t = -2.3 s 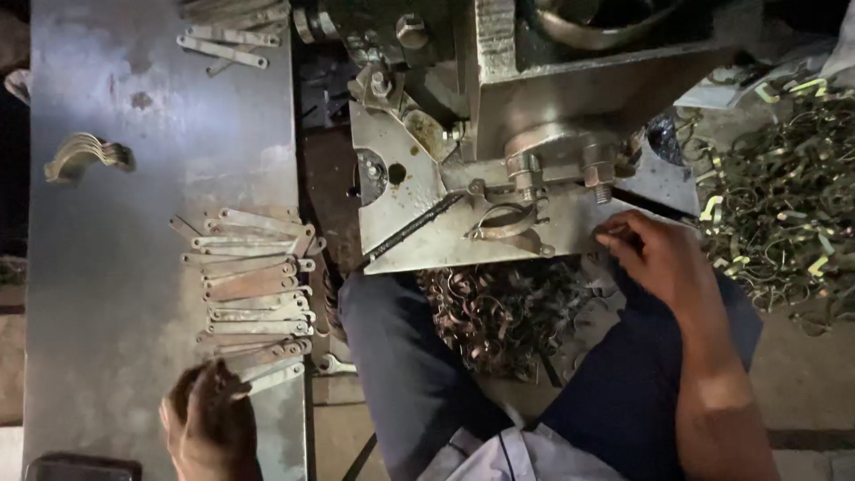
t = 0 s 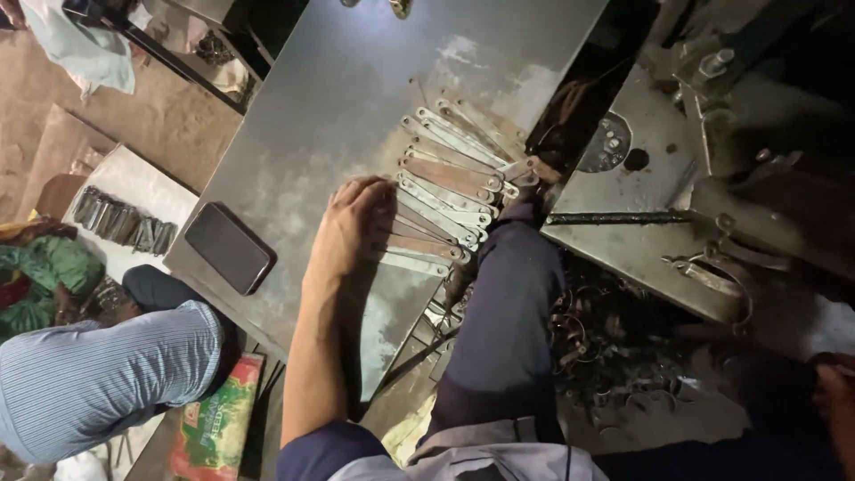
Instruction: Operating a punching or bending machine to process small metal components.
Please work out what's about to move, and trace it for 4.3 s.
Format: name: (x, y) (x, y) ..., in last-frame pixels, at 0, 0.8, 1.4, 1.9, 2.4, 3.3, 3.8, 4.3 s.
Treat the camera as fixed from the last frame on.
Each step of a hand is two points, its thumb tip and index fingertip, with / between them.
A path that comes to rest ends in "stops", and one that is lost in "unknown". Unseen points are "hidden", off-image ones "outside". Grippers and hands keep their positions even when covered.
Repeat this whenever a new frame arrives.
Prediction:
rusty flat metal strip: (417, 224) (560, 272) (837, 237) (745, 278) (745, 278) (745, 278) hidden hidden
brownish flat metal strip: hidden hidden (419, 239) (418, 242) (417, 244) (781, 232) (783, 237) (715, 266)
left hand: (386, 206)/(392, 183) (558, 234)/(586, 202) (772, 189)/(808, 178) (624, 234)/(660, 208) (387, 252)/(388, 235) (780, 189)/(799, 158) (755, 216)/(804, 190) (409, 240)/(418, 215)
right hand: (819, 362)/(822, 378) (777, 313)/(815, 298) outside outside unknown

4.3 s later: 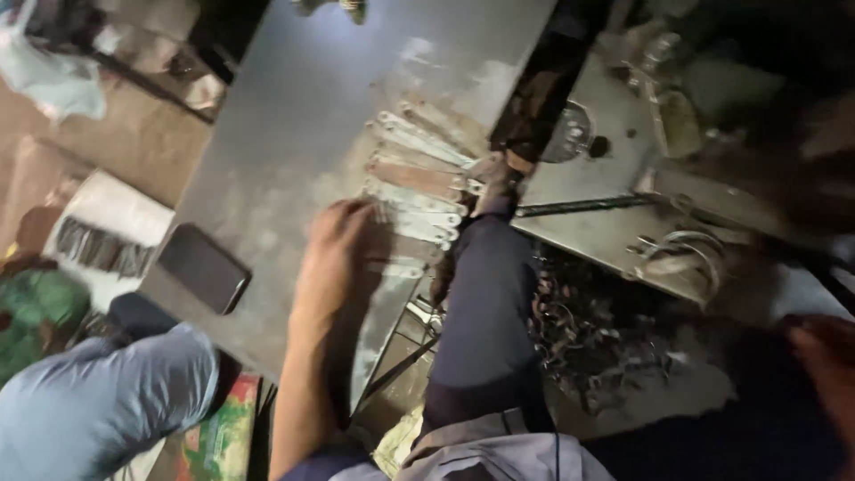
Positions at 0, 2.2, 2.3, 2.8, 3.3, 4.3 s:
grey flat metal strip: (407, 230) (715, 224) (715, 224) (715, 224) (715, 224) hidden
grey flat metal strip: hidden (414, 215) (413, 215) (379, 274) (719, 188) (699, 216)
left hand: (385, 239)/(392, 213) (389, 209)/(386, 187) (388, 209)/(386, 186) (450, 211)/(462, 188) (735, 140)/(752, 108) (397, 211)/(405, 177)
right hand: (794, 339)/(811, 361) (813, 315)/(813, 317) (810, 314)/(810, 316) (792, 308)/(800, 296) (811, 250)/(796, 245) (807, 310)/(819, 316)

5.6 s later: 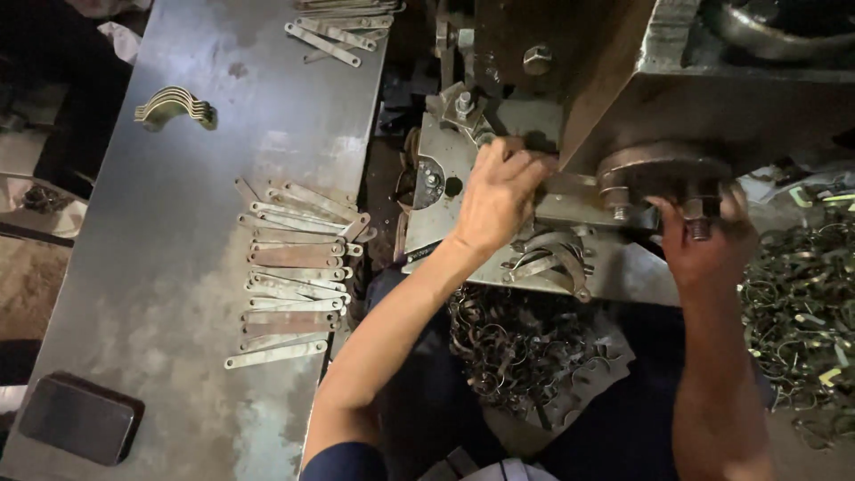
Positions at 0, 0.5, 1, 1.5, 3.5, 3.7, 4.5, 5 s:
grey flat metal strip: (588, 191) (556, 215) (556, 215) hidden hidden hidden hidden hidden
grey flat metal strip: (291, 318) (289, 315) (287, 312) (281, 293) (540, 223) (540, 223) hidden hidden
silver flat metal strip: hidden hidden hidden hidden hidden (305, 302) (463, 297) (587, 179)
left hand: (534, 170)/(549, 163) (514, 221)/(521, 172) (252, 308)/(245, 301) (219, 299)/(222, 276) (314, 300)/(310, 269) (270, 306)/(259, 290) (450, 248)/(455, 220) (533, 162)/(545, 149)
right hand: (668, 195)/(682, 179) (648, 196)/(667, 182) (666, 263)/(672, 266) (623, 284)/(632, 269) unknown

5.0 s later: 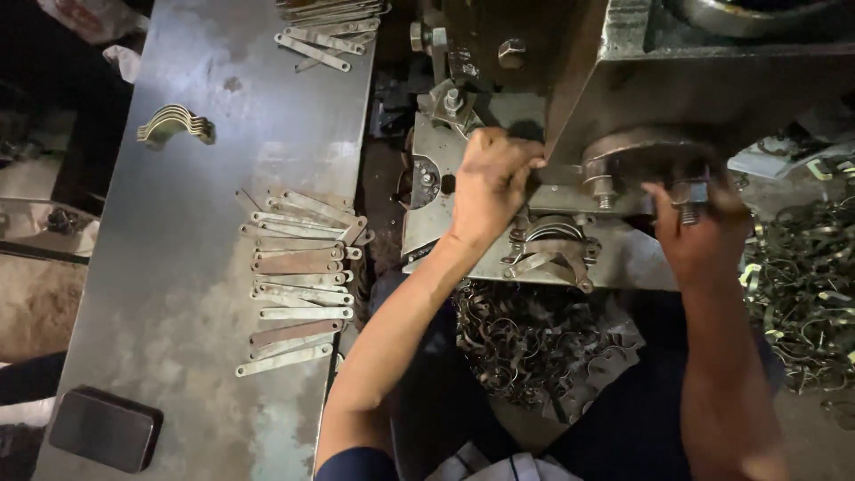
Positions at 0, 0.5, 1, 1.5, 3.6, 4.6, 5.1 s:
silver flat metal strip: (581, 178) (551, 225) hidden hidden hidden hidden hidden
pale silver flat metal strip: (285, 359) (285, 359) (285, 359) (307, 335) (547, 217) hidden hidden
silver flat metal strip: (305, 313) (305, 313) (305, 313) (305, 313) (317, 309) (592, 177) (528, 223)
left hand: (529, 164)/(539, 150) (471, 235)/(489, 190) (267, 387)/(262, 337) (277, 355)/(264, 342) (289, 324)/(274, 295) (533, 163)/(535, 141) (492, 204)/(505, 177)
right hand: (661, 189)/(660, 186) (683, 202)/(706, 194) (646, 267)/(658, 263) (639, 260)/(658, 250) unknown

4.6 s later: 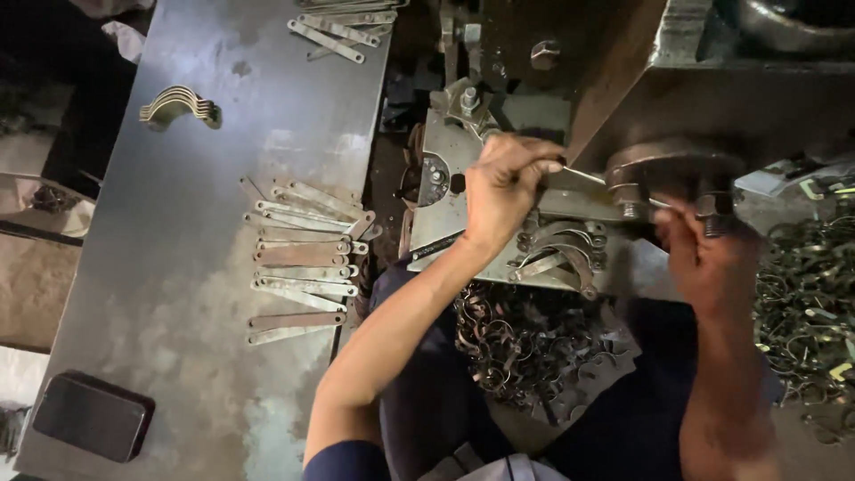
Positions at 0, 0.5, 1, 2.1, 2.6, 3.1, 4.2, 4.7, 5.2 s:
silver flat metal strip: (601, 183) (536, 226) hidden hidden hidden hidden hidden hidden hidden
rust-brown flat metal strip: (297, 321) (297, 321) (297, 321) (564, 194) (553, 218) (553, 218) (553, 218) hidden hidden
grey flat metal strip: (287, 333) (287, 333) (287, 333) (287, 333) (287, 333) (287, 333) (560, 208) (553, 222) (553, 222)
left hand: (544, 166)/(549, 144) (500, 206)/(514, 179) (259, 318)/(253, 305) (528, 162)/(528, 140) (535, 180)/(548, 159) (287, 319)/(277, 305) (525, 177)/(523, 137) (535, 178)/(553, 144) (315, 288)/(308, 260)

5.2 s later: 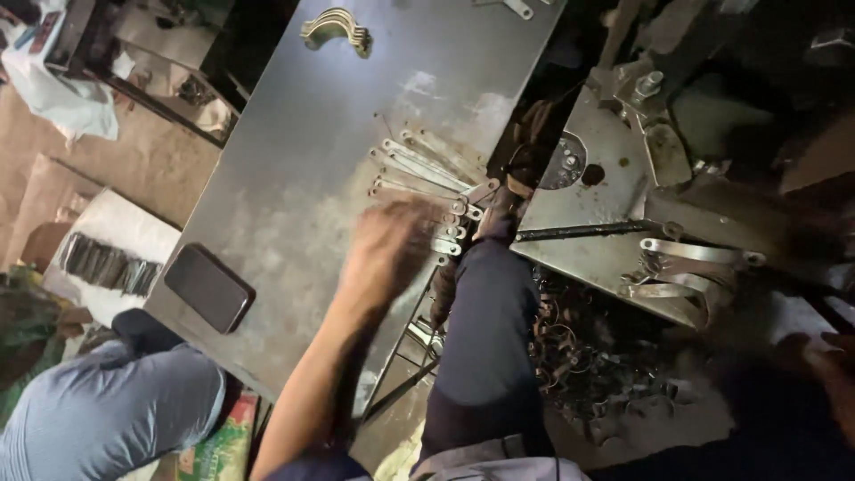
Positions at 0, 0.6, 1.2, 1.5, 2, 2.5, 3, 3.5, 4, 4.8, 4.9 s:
silver flat metal strip: (430, 242) (419, 228) (749, 239) (775, 228) (713, 260) (713, 260) (713, 260) (726, 299) (712, 311) (694, 311) (690, 311)
left hand: (424, 237)/(428, 208) (367, 223)/(368, 207) (708, 201)/(721, 165) (717, 190)/(743, 182) (689, 192)/(722, 173) (404, 215)/(409, 184) (397, 208)/(403, 194) (392, 211)/(397, 198) (393, 202)/(399, 194) (391, 201)/(394, 187) (389, 201)/(394, 187)
right hand: (804, 348)/(826, 346) (781, 345)/(797, 333) (780, 302)/(769, 276) outside outside (796, 352)/(811, 341) (785, 323)/(795, 307) (732, 326)/(742, 325) (721, 315)/(734, 327) (699, 327)/(713, 335) (694, 328)/(708, 336)

